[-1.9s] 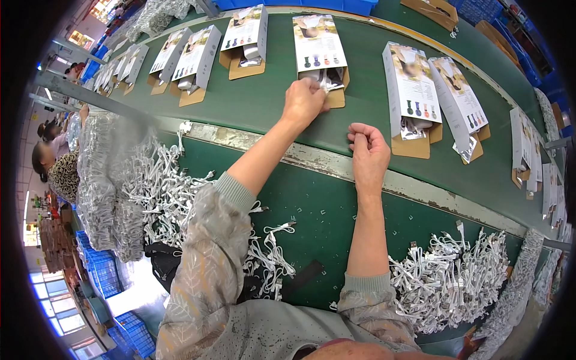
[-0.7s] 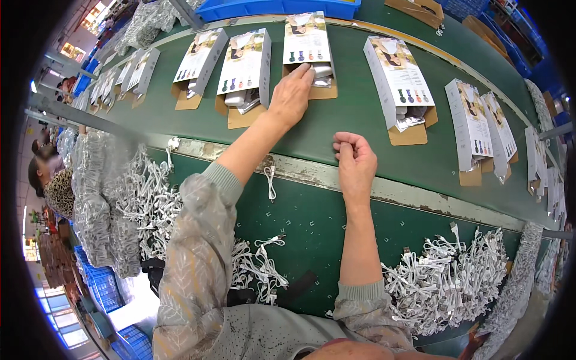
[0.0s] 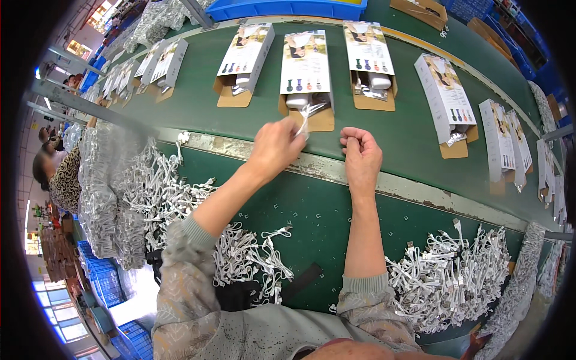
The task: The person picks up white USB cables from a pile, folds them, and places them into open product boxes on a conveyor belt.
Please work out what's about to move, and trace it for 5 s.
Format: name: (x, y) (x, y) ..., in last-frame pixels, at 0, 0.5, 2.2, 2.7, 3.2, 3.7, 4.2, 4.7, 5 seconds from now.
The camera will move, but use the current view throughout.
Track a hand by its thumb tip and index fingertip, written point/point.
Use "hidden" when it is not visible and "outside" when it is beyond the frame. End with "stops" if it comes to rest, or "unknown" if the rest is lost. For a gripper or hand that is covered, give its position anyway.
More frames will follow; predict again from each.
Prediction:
white USB cable: (306, 117) (361, 106) hidden hidden hidden hidden hidden hidden hidden
white USB cable: hidden hidden (272, 173) (304, 84) (350, 92) (390, 99) (417, 106) hidden hidden
white USB cable: hidden hidden (252, 181) (301, 96) (294, 110) (281, 102) (314, 69) (359, 79) (359, 79)
left hand: (302, 135)/(293, 137) (281, 227)/(277, 216) (263, 176)/(259, 178) (301, 91)/(296, 94) (298, 98)/(293, 108) (284, 105)/(286, 100) (314, 85)/(319, 67) (302, 164)/(306, 154) (292, 221)/(292, 207)
right hand: (353, 137)/(345, 133) (352, 136)/(344, 132) (352, 136)/(345, 131) (351, 137)/(344, 133) (351, 136)/(345, 132) (376, 122)/(385, 101) (418, 116)/(418, 105) (338, 206)/(337, 193) (328, 217)/(329, 209)

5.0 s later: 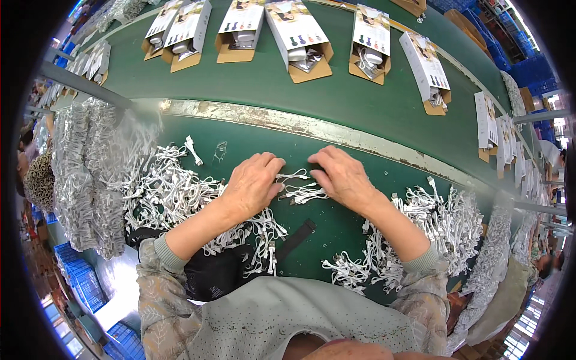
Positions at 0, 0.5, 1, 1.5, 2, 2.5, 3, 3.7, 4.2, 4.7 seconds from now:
white USB cable: (292, 175) (286, 139) (297, 55) (344, 58) hidden hidden hidden hidden hidden hidden
white USB cable: (309, 194) (318, 208) (372, 117) (422, 94) hidden hidden hidden hidden hidden hidden
white USB cable: (301, 188) (301, 188) (301, 188) (301, 188) (324, 187) (375, 79) (396, 82) hidden hidden hidden
white USB cable: (295, 195) (295, 195) (295, 195) (295, 195) (305, 194) (288, 88) (337, 51) (369, 68) hidden hidden
white USB cable: hidden hidden hidden hidden hidden hidden hidden hidden (217, 164) (230, 123)
white USB cable: hidden hidden hidden hidden hidden hidden hidden hidden (295, 164) (313, 100)
left hand: (281, 181)/(281, 166) (272, 140)/(267, 140) (300, 70)/(294, 68) (306, 182)/(310, 165) (289, 201)/(285, 195) (281, 103)/(275, 107) (341, 60)/(334, 53) (213, 219)/(210, 192) (213, 162)/(218, 156) (221, 136)/(223, 128)
right hand: (315, 175)/(316, 168) (324, 196)/(327, 190) (387, 127)/(389, 129) (420, 98)/(423, 94) (339, 192)/(342, 185) (384, 99)/(385, 102) (399, 81)/(405, 94) (274, 223)/(262, 211) (311, 171)/(312, 161) (319, 115)/(322, 115)

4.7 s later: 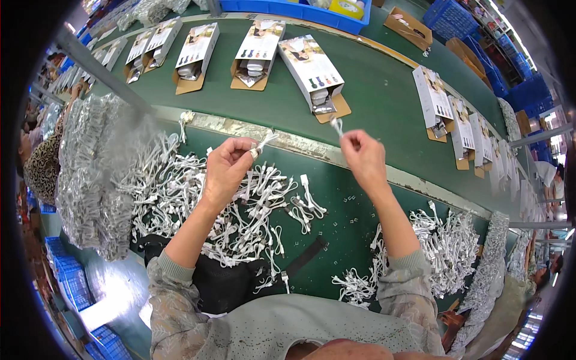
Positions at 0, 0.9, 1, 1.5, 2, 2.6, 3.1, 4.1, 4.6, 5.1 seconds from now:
white USB cable: (265, 141) (281, 118) (288, 116) (298, 113) (321, 98) (362, 105) (362, 105) hidden hidden hidden
white USB cable: (311, 198) (311, 198) (311, 198) (348, 139) (365, 133) (377, 132) (394, 150) (419, 178) (431, 207) hidden
white USB cable: hidden hidden hidden (340, 147) (356, 139) (364, 141) (373, 152) (404, 165) hidden hidden
left hand: (252, 152)/(254, 145) (268, 128)/(270, 122) (275, 127)/(277, 121) (283, 123)/(285, 118) (317, 102)/(318, 97) (356, 151)/(354, 154) (363, 160)/(359, 165) (395, 161)/(396, 158) (402, 186)/(405, 177) (414, 211)/(412, 207)
right hand: (342, 142)/(344, 143) (344, 147)/(352, 153) (315, 185)/(327, 183) (350, 141)/(348, 144) (369, 134)/(366, 138) (377, 138)/(373, 140) (392, 141)/(383, 143) (419, 168)/(415, 172) (443, 208)/(435, 202) (455, 216)/(453, 214)

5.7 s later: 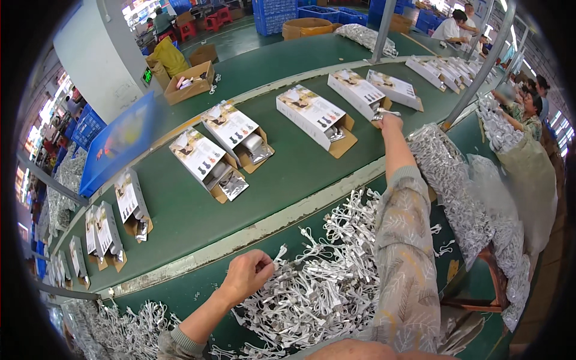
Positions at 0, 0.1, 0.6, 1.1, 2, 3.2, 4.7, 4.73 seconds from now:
white USB cable: (278, 256) (279, 257) (297, 197) (298, 149) hidden hidden hidden hidden
white USB cable: hidden hidden (362, 191) (340, 158) (319, 139) hidden hidden hidden
white USB cable: hidden hidden hidden hidden hidden (280, 217) (245, 186) (250, 178)
white USB cable: hidden hidden hidden hidden hidden (250, 262) (215, 280) (215, 279)
left hand: (270, 268)/(266, 267) (269, 267)/(265, 266) (292, 206)/(292, 209) (298, 152)/(300, 150) (320, 219)/(327, 206) (245, 247)/(246, 246) (209, 274)/(211, 269) (209, 274)/(212, 269)
right hand: (385, 111)/(384, 113) (382, 117)/(382, 119) (368, 191)/(368, 186) (355, 151)/(351, 151) (327, 155)/(318, 152) (283, 145)/(287, 138) (253, 198)/(258, 197) (256, 187)/(262, 186)

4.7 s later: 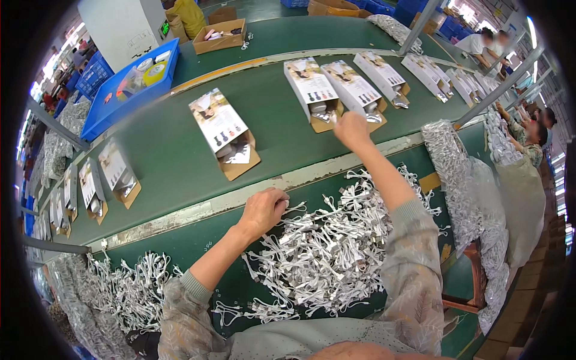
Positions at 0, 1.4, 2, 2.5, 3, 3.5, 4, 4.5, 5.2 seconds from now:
white USB cable: (293, 208) (257, 209) (208, 162) (229, 149) hidden hidden hidden hidden hidden
white USB cable: hidden hidden (265, 221) (256, 212) (225, 172) (237, 141) hidden hidden hidden
white USB cable: hidden hidden hidden (239, 213) (185, 218) (153, 198) (169, 156) (169, 156) hidden
white USB cable: hidden hidden hidden hidden hidden hidden hidden (198, 258) (194, 163)
left hand: (282, 203)/(284, 199) (247, 220)/(248, 215) (215, 166)/(214, 165) (234, 210)/(236, 205) (183, 224)/(186, 227) (156, 206)/(160, 206) (183, 177)/(181, 165) (206, 256)/(203, 234) (204, 259)/(204, 255)
right hand: (336, 127)/(340, 128) (317, 130)/(322, 121) (275, 228)/(279, 220) (257, 217)/(260, 214) (232, 175)/(238, 174) (235, 148)/(237, 139) (227, 256)/(232, 253) (215, 233)/(221, 228) (215, 157)/(218, 155)

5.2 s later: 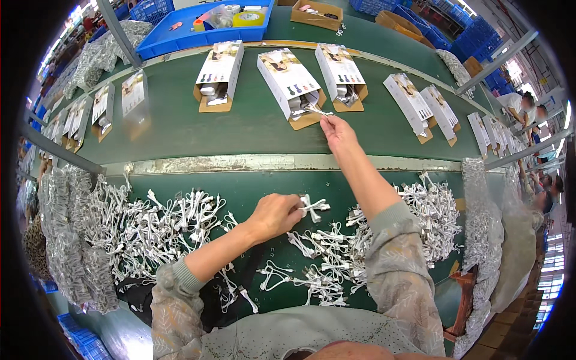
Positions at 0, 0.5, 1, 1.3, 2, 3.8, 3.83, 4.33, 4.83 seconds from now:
white USB cable: (316, 111) (331, 106) hidden hidden hidden hidden hidden hidden hidden
white USB cable: (315, 207) (289, 182) (292, 178) (315, 119) (335, 100) hidden hidden hidden hidden
white USB cable: (308, 207) (275, 183) (280, 172) (264, 167) (242, 101) (284, 97) (284, 97) (284, 97) hidden
white USB cable: hidden hidden hidden hidden hidden (246, 149) (248, 148) (185, 115) (197, 99)
white USB cable: hidden hidden hidden hidden hidden (253, 158) (256, 157) (251, 106) (275, 95)
left hand: (301, 212)/(297, 209) (276, 187)/(275, 190) (281, 187)/(289, 173) (265, 172)/(264, 168) (249, 111)/(253, 101) (239, 168)/(242, 161) (241, 168)/(244, 160) (186, 130)/(185, 127) (215, 141)/(218, 128)
right hand: (327, 115)/(328, 114) (311, 166)/(307, 160) (302, 171)/(297, 174) (319, 124)/(314, 124) (336, 100)/(333, 113) (262, 147)/(264, 148) (260, 156)/(262, 158) (256, 105)/(253, 118) (275, 104)/(275, 110)

